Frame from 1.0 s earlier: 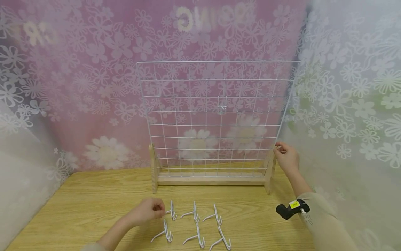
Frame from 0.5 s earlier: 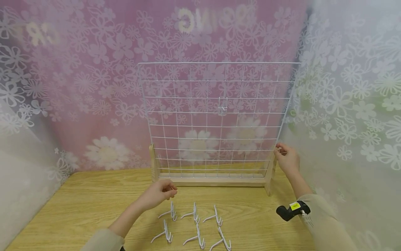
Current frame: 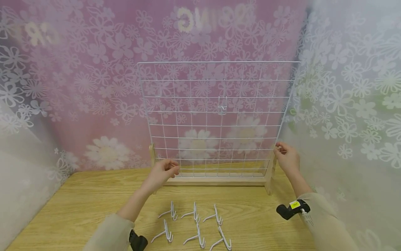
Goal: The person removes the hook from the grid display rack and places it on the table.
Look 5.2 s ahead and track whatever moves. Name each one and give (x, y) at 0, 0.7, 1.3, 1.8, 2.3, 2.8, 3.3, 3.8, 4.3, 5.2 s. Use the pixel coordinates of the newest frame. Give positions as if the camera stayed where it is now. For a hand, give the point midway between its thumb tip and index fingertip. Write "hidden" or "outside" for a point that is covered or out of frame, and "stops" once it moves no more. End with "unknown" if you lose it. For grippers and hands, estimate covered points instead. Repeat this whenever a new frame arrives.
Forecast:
white metal display hook: (222, 109) (222, 109) (222, 109) (222, 109) (222, 109) (223, 108) (223, 107) (221, 104) (218, 108) (202, 124)
left hand: (184, 167) (195, 141) (205, 125) (214, 113) (223, 107) (228, 106) (229, 106) (227, 105) (222, 109) (205, 128)

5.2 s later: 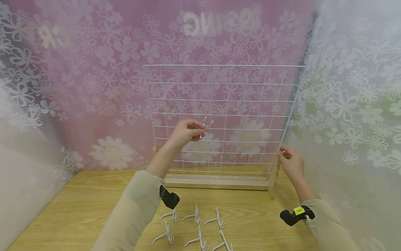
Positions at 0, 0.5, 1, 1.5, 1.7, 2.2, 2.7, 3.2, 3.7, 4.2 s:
white metal display hook: (206, 126) (196, 138) (187, 149) (175, 161) (172, 166) (163, 181) (156, 191) (150, 202) (148, 212) (149, 216)
left hand: (209, 130) (198, 143) (187, 152) (177, 165) (173, 170) (164, 185) (157, 194) (151, 202) (149, 212) (150, 216)

